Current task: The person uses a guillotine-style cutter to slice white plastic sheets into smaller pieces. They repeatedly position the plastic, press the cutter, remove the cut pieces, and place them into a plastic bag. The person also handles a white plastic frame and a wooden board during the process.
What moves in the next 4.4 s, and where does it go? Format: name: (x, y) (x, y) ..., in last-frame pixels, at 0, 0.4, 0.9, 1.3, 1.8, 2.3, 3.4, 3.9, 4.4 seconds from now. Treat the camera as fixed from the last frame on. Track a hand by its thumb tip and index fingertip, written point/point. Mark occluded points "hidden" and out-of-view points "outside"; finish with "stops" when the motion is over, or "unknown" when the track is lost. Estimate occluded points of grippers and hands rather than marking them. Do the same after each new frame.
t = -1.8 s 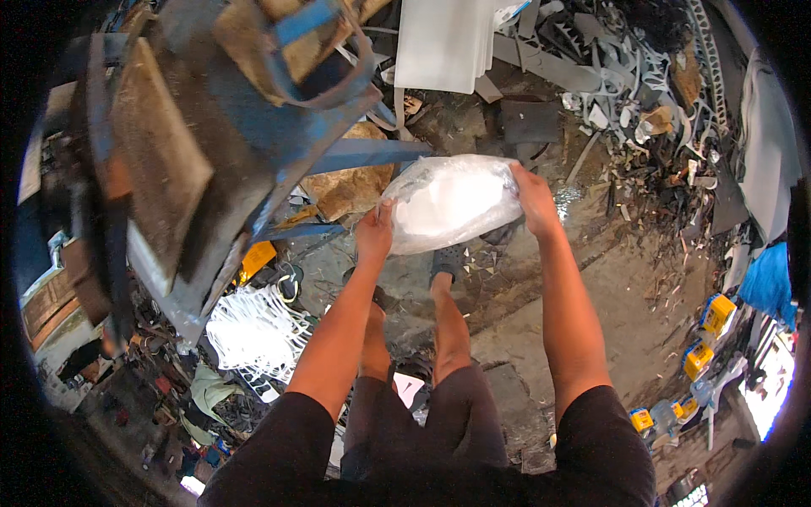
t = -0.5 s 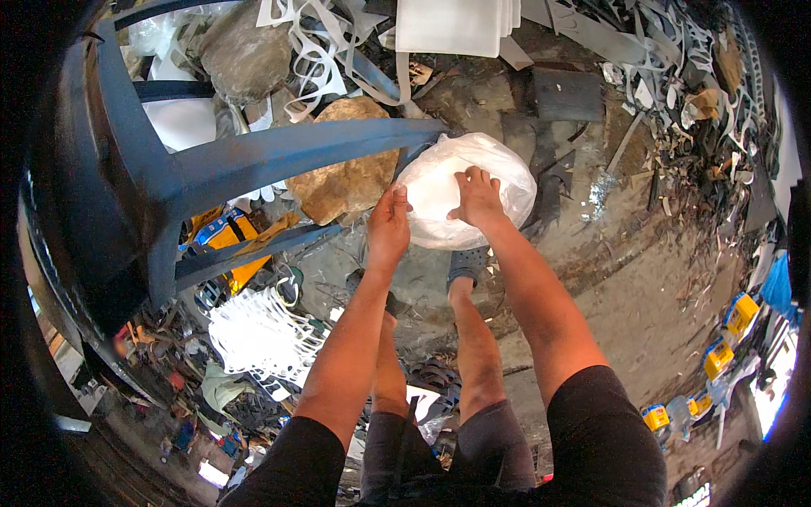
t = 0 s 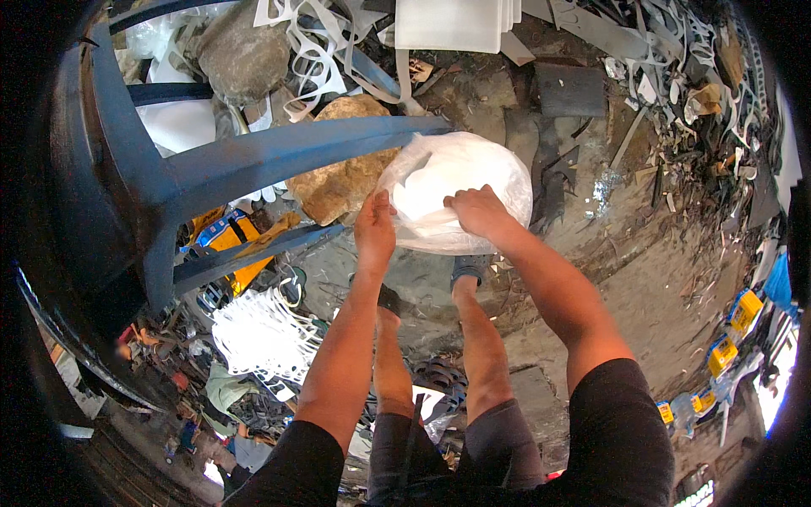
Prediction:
clear plastic bag of white pieces: (456, 193) (467, 200) (457, 200) (443, 192) (445, 178) (445, 179) (443, 186) stops
sole-shaped metal cutting die: (270, 2) (270, 2) (270, 2) (270, 2) (270, 2) (270, 2) outside (285, 291) hidden
left hand: (382, 193)/(392, 202) (395, 204)/(394, 192) (388, 203)/(379, 187) (391, 208)/(366, 188) (385, 208)/(370, 200) (382, 192)/(366, 187) (315, 411)/(306, 401) (310, 409)/(311, 402) (304, 419)/(309, 413)
right hand: (459, 215)/(449, 207) (471, 201)/(470, 201) (450, 204)/(435, 188) (488, 188)/(490, 159) (497, 114)/(504, 115) (504, 176)/(520, 159) unknown

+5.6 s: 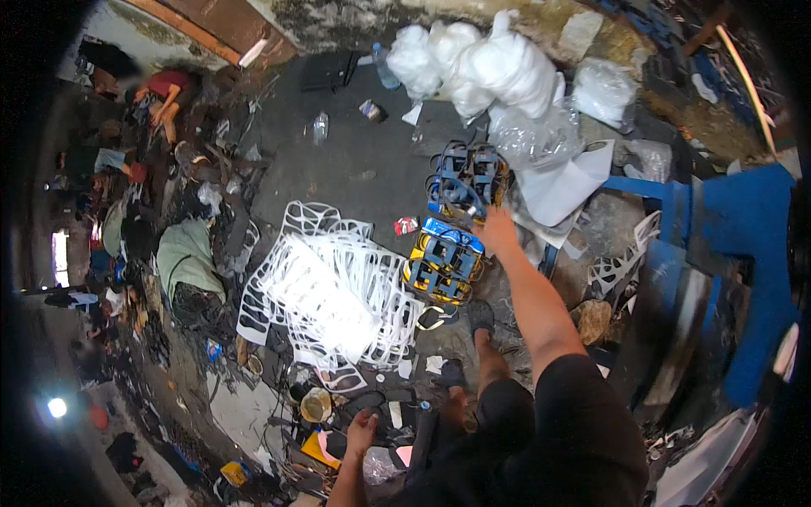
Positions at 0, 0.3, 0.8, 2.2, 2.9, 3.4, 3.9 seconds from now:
sole-shaped metal cutting die with blue crossbars: (459, 200) (542, 343) (593, 505) (730, 419) hidden hidden hidden
stack of long white plastic sheets: (663, 325) (663, 325) (663, 325) (663, 325) (693, 292) (701, 267) (707, 280)
left hand: (373, 418)/(369, 412) (361, 392)/(356, 383) (393, 366)/(389, 355) (694, 449)/(703, 434) (739, 355)/(748, 333) stops
right hand: (479, 224)/(488, 209) (525, 354)/(553, 333) (584, 485)/(584, 479) (618, 436)/(619, 431) (656, 325)/(659, 325) (665, 302)/(664, 299) (677, 314)/(679, 309)

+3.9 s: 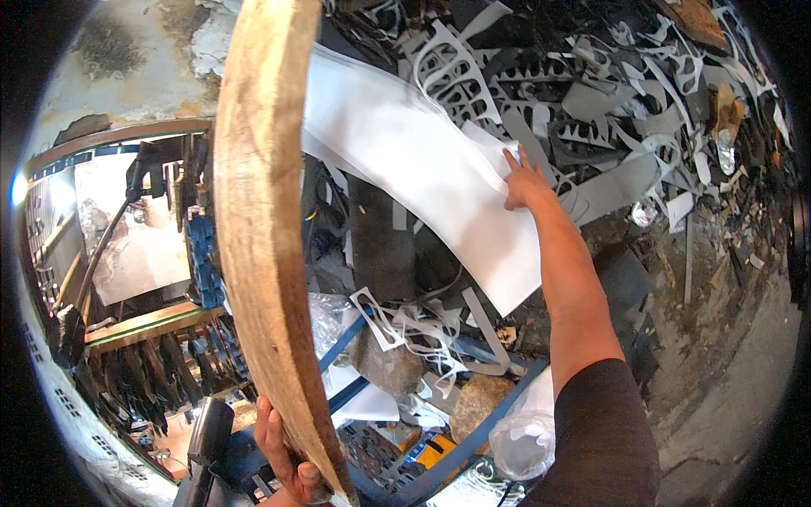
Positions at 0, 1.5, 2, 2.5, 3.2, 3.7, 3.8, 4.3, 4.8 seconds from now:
stack of long white plastic sheets: (424, 165) outside outside outside outside outside outside outside (326, 473)

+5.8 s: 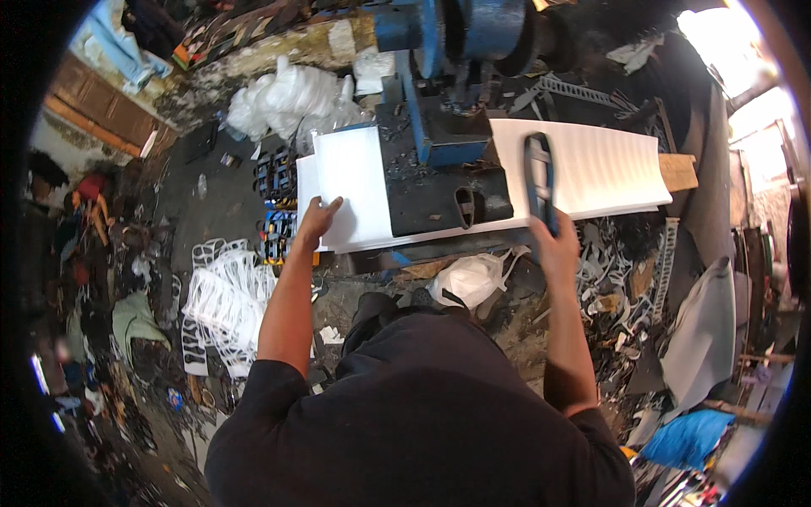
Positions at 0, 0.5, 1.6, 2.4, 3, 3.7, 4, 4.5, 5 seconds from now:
sole-shaped metal cutting die with blue crossbars: (541, 181) (510, 168) (496, 167) (532, 172) (500, 169) (498, 178) stops
stack of long white plastic sheets: (513, 177) (528, 183) (526, 189) (513, 186) (537, 184) (528, 178) stops
left hand: (341, 199)/(322, 199) (342, 208)/(340, 209) (343, 212)/(343, 209) (329, 201)/(329, 202) (363, 193)/(358, 188) (371, 231)/(330, 210) (384, 274)/(347, 231) (385, 256)/(355, 227) (352, 152)/(337, 139)
right hand: (536, 220)/(549, 211) (500, 198)/(519, 193) (481, 193)/(508, 185) (526, 187)/(535, 186) (487, 191)/(509, 182) (501, 184)/(527, 178) (547, 204)/(560, 213) (540, 210)/(535, 216) (540, 213)/(536, 217)

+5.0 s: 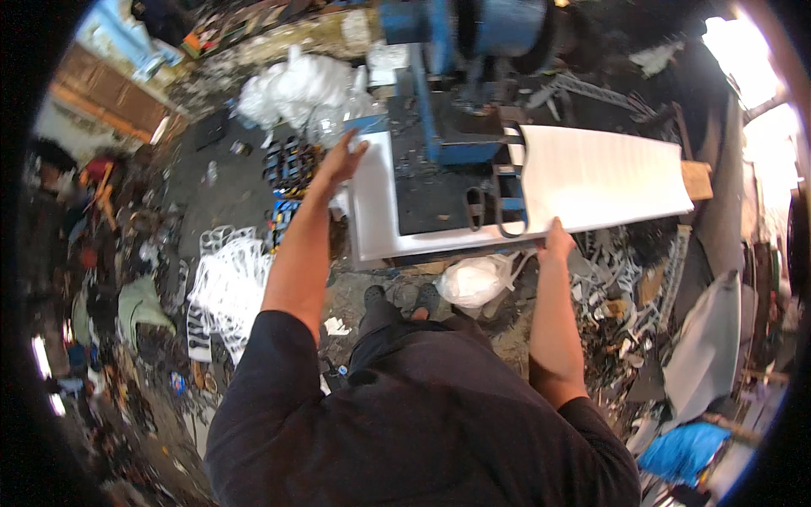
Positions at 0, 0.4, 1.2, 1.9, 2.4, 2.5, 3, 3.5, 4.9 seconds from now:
sole-shaped metal cutting die with blue crossbars: (511, 181) (511, 181) (511, 181) (511, 181) (509, 171) (513, 171) (461, 235) (491, 281) (390, 229)
stack of long white plastic sheets: (539, 184) (540, 187) (532, 191) (537, 189) (548, 195) (548, 194) (497, 228) (481, 232) (493, 234)
left hand: (363, 145)/(348, 131) (361, 142)/(353, 141) (365, 142)/(366, 151) (383, 189)/(369, 195) (378, 200)/(381, 202) (380, 207)/(383, 206) (379, 220)/(358, 203) (396, 220)/(368, 203) (379, 213)/(379, 212)
right hand: (552, 215)/(548, 219) (549, 221)/(542, 228) (552, 225)/(545, 235) (561, 223)/(549, 230) (499, 195)/(527, 172) (511, 194)/(533, 179) (467, 284)/(476, 273) (504, 314)/(501, 309) (401, 265)/(409, 256)

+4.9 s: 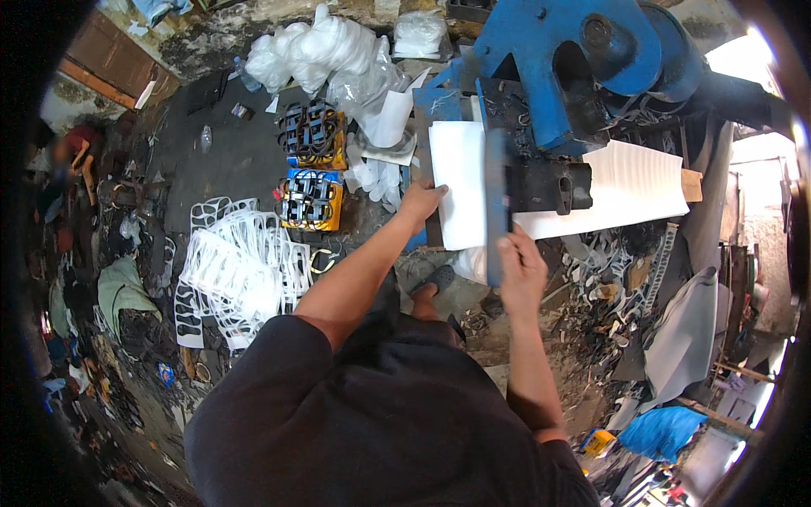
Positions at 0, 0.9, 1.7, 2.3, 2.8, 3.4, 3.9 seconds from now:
sole-shaped metal cutting die with blue crossbars: (497, 207) (452, 183) (480, 186) stops
stack of long white plastic sheets: (558, 218) (584, 194) (593, 189) stops
left hand: (448, 188)/(440, 186) (436, 193)/(433, 190) (467, 122)/(466, 118) (464, 125)/(471, 118) (462, 129)/(469, 119) (460, 126)/(463, 116) (456, 152)/(460, 157)
right hand: (505, 242)/(507, 235) (490, 231)/(503, 236) (500, 236)/(499, 231) (502, 227)/(499, 221) (502, 233)/(499, 225) (502, 232)/(499, 223) (509, 235)/(503, 233)

